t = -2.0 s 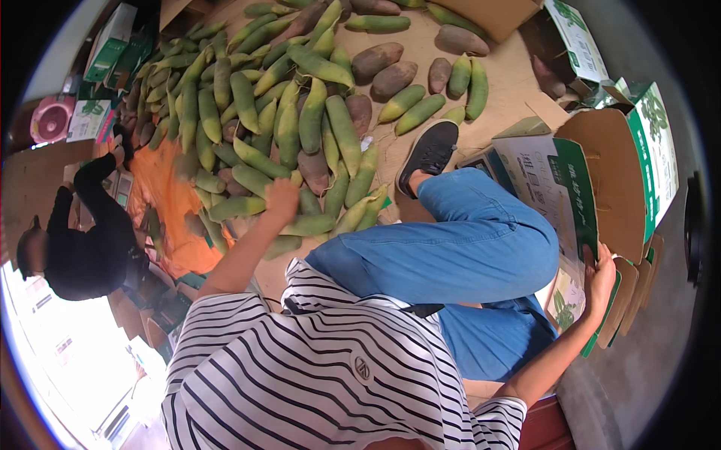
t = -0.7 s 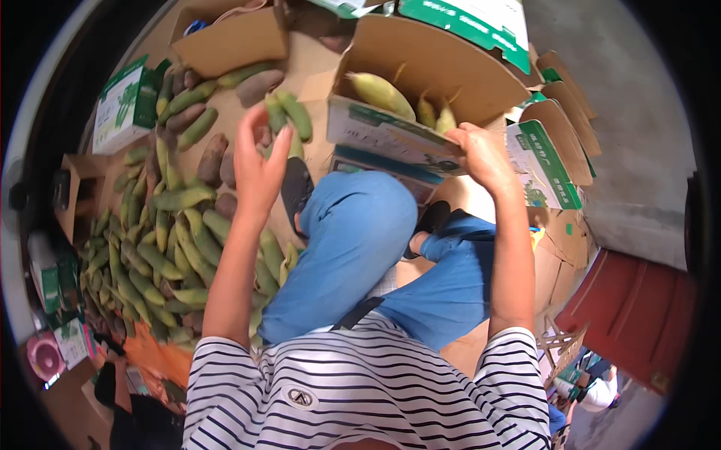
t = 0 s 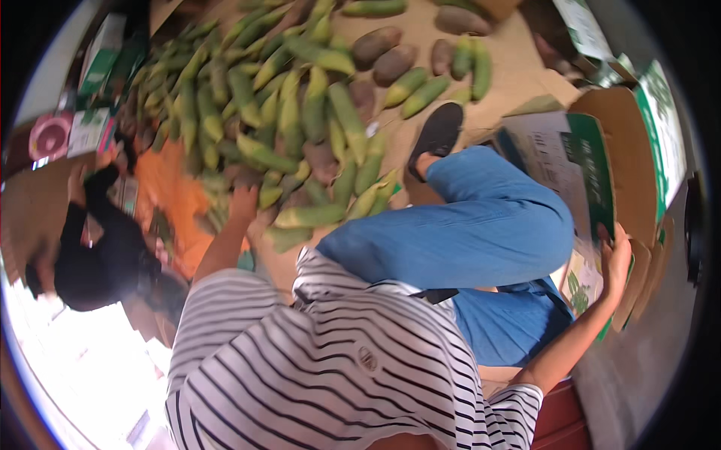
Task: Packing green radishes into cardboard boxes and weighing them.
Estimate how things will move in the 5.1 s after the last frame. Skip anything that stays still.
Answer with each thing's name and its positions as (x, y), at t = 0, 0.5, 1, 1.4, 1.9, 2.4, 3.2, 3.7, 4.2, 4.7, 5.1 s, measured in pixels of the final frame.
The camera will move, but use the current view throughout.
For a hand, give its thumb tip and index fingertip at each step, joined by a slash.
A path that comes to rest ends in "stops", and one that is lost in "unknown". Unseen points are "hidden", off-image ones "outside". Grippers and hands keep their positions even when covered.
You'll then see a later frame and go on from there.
green and white cardboard box: (591, 174) (592, 161) (593, 165) (595, 168) (580, 156) (594, 160) (586, 159) (590, 170) (594, 168) (579, 160) (532, 312)
green radish: (234, 205) (453, 61) (616, 181) (616, 181) (616, 181) (616, 181) (616, 181) hidden hidden hidden hidden
green radish: (267, 155) (267, 155) (267, 155) (267, 155) (246, 160) (281, 137) (555, 155) stops
left hand: (248, 208)/(247, 197) (442, 104)/(430, 44) (555, 110)/(571, 87) (329, 194)/(325, 177) (279, 164)/(269, 171) (298, 145)/(306, 148) (612, 197)/(630, 172) (602, 199)/(617, 175) (579, 180)/(583, 174) (583, 200)/(584, 194) (519, 323)/(520, 322)
right hand: (599, 223)/(601, 213) (583, 228)/(586, 216) (580, 229)/(584, 217) (588, 225)/(591, 213) (594, 220)/(598, 212) (585, 220)/(590, 212) (577, 213)/(583, 208) (625, 206)/(622, 198) (651, 205)/(659, 201) (625, 201)/(627, 203) (506, 365)/(497, 369)

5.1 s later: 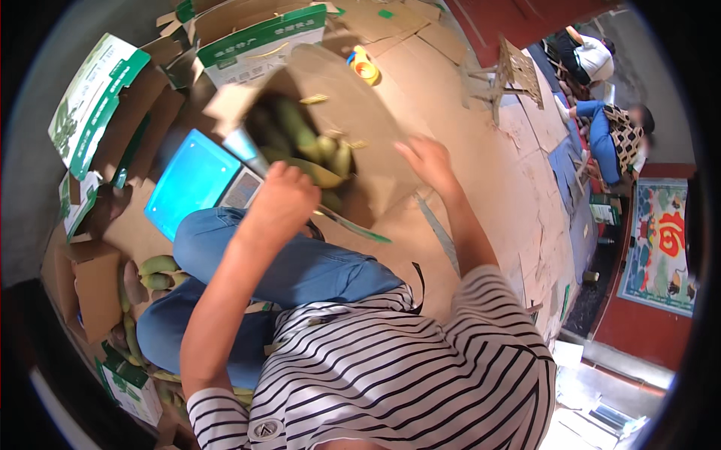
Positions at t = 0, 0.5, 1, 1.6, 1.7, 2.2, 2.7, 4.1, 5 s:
green and white cardboard box: (321, 141) (483, 222) (441, 218) (441, 218) (441, 218) hidden hidden hidden hidden
green and white cardboard box: (259, 39) (259, 39) (259, 39) (259, 50) (260, 64) (134, 179) (136, 208) (140, 215) (148, 222)
green radish: (305, 374) (305, 374) (305, 374) (305, 374) (305, 374) (305, 374) (305, 374) (120, 153) hidden
green radish: (322, 388) (322, 388) (322, 388) (322, 388) (322, 388) (322, 388) (322, 388) (322, 388) (332, 375)
left hand: (303, 202)/(304, 199) (313, 191)/(322, 177) (188, 216)/(174, 200) (210, 242)/(199, 224) (213, 242)/(203, 225) (223, 216)/(218, 214) (244, 376)/(240, 379) (143, 174)/(119, 166) (358, 362)/(337, 364)
right hand: (399, 146)/(412, 152) (516, 256)/(517, 263) (445, 98)/(445, 91) (305, 56)/(296, 53) (305, 54)/(298, 51) (180, 100)/(167, 101) (171, 172)/(154, 188) (195, 170)/(161, 189) (186, 168)/(154, 193)

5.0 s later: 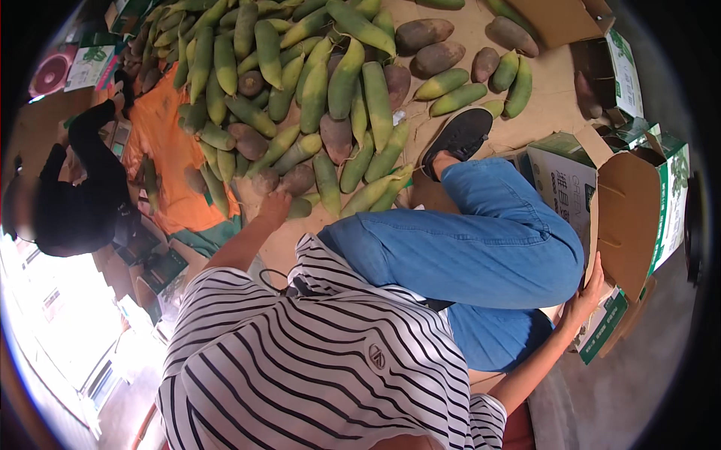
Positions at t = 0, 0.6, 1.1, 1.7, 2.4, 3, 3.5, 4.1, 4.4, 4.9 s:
green and white cardboard box: (591, 208) (627, 242) (605, 228) (593, 219) (601, 219) (596, 225) (616, 220) (634, 247) (621, 226) (605, 203)
green radish: (293, 208) (611, 182) hidden hidden hidden hidden hidden hidden hidden hidden
purple-brown radish: (264, 182) (264, 182) (264, 182) (263, 177) (503, 120) hidden hidden hidden hidden hidden
purple-brown radish: (249, 141) (249, 141) (249, 141) (249, 141) (249, 141) (249, 141) (239, 143) (632, 198) (602, 227) (602, 227)
left hand: (288, 226)/(292, 200) (518, 160)/(521, 103) (534, 208)/(540, 183) (277, 189)/(261, 169) (481, 152)/(475, 83) (348, 123)/(337, 120) (247, 132)/(248, 140) (606, 222)/(622, 162) (590, 191)/(599, 154) (324, 87)/(308, 73)

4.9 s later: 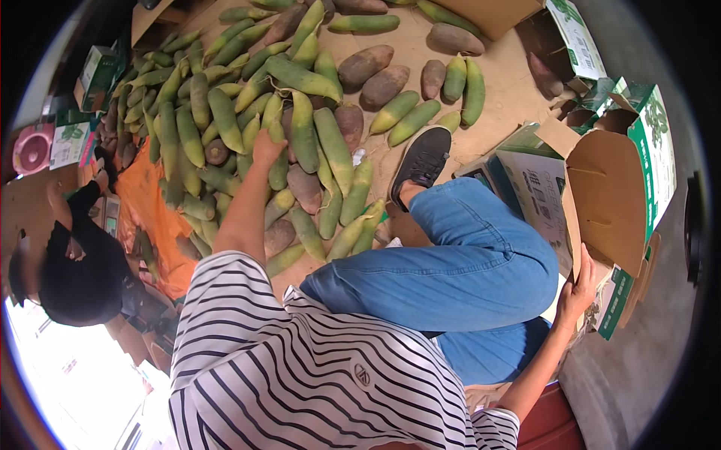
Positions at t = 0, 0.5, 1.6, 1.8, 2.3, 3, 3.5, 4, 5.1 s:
green and white cardboard box: (575, 197) (595, 211) (574, 194) (583, 209) (606, 233) (586, 213) (597, 213) (596, 221) (579, 202)
green radish: (277, 157) (299, 134) hidden hidden hidden hidden hidden hidden hidden
green radish: (303, 133) (303, 133) (290, 124) (314, 135) (650, 239) (607, 216) (578, 203) hidden hidden
green radish: (333, 148) (333, 148) (333, 148) (333, 148) (333, 148) (336, 138) (441, 111) (587, 221) hidden
green radish: (304, 78) (304, 78) (304, 78) (304, 78) (304, 78) (304, 78) (304, 78) (304, 78) (294, 91)
left hand: (286, 140)/(269, 128) (300, 155)/(277, 135) (307, 141)/(287, 138) (332, 144)/(330, 147) (616, 231)/(649, 198) (353, 156)/(326, 153) (442, 171)/(438, 129) (540, 194)/(559, 171) (325, 104)/(329, 85)
right hand: (579, 284)/(586, 244) (567, 276)/(581, 247) (575, 281)/(583, 242) (574, 290)/(584, 255) (570, 275)/(579, 248) (576, 286)/(586, 250) (568, 276)/(579, 247) (566, 272)/(578, 246) (582, 273)/(588, 250)

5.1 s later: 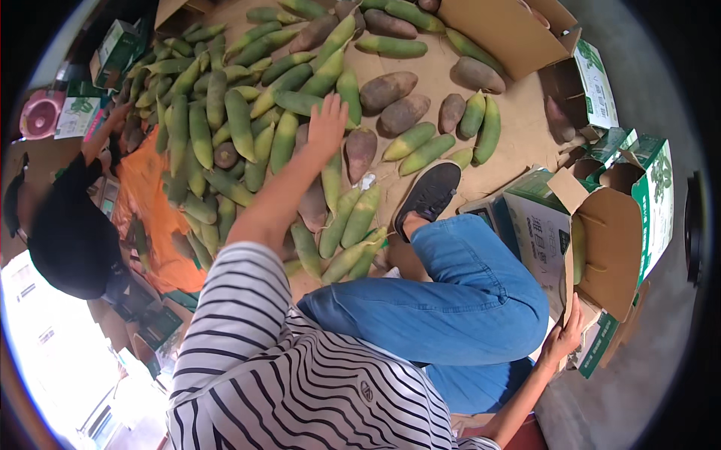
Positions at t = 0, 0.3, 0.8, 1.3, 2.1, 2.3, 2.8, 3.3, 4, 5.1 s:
green and white cardboard box: (575, 247) (574, 242) (581, 249) (604, 276) (595, 274) (595, 268) (590, 262) (577, 274) (437, 425) hidden
green and white cardboard box: (656, 197) (656, 197) (656, 197) (656, 197) (656, 197) (656, 197) (656, 197) (656, 197) (656, 197) (640, 204)
green radish: (310, 106) (308, 112) (342, 197) (648, 307) (597, 300) (597, 300) (597, 300) hidden hidden hidden
left hand: (339, 122)/(345, 104) (329, 123)/(335, 113) (348, 217)/(350, 190) (620, 299)/(656, 275) (555, 295)/(572, 276) (556, 275)/(564, 266) (578, 283)/(579, 280) (580, 292)/(582, 288) (469, 430)/(470, 429) (537, 319)/(540, 316)
right hand: (570, 315)/(578, 294) (568, 314)/(576, 292) (564, 325)/(577, 291) (556, 315)/(571, 289) (557, 306)/(573, 296) (575, 313)/(583, 304) (625, 288)/(638, 280) (615, 270)/(616, 266) (410, 432)/(401, 432) (641, 237)/(622, 228)

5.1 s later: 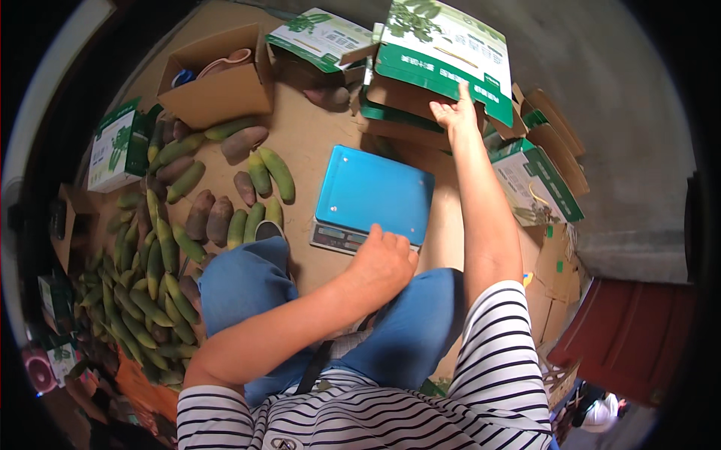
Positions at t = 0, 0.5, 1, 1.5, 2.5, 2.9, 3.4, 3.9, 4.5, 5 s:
green and white cardboard box: (442, 62) (480, 97) (353, 208) (371, 198) (377, 190) (373, 182) (369, 186) (368, 188) (357, 187) (376, 188)
purple-brown radish: hidden hidden hidden hidden hidden hidden (203, 344) (203, 344) (221, 323) (217, 211)
left hand: (397, 268)/(398, 262) (412, 276)/(413, 269) (385, 278)/(385, 264) (393, 267)/(402, 250) (385, 227)/(386, 206) (387, 219)/(388, 203) (400, 228)/(398, 214) (212, 255)/(203, 242) (233, 317)/(220, 317) (269, 223)/(194, 187)
right hand: (465, 80)/(451, 98) (541, 107)/(537, 106) (397, 231)/(392, 224) (418, 244)/(408, 219) (430, 155)/(426, 160) (429, 189)/(435, 190) (426, 204)/(430, 193) (421, 222)/(426, 209) (414, 229)/(421, 216) (412, 230)/(420, 217)

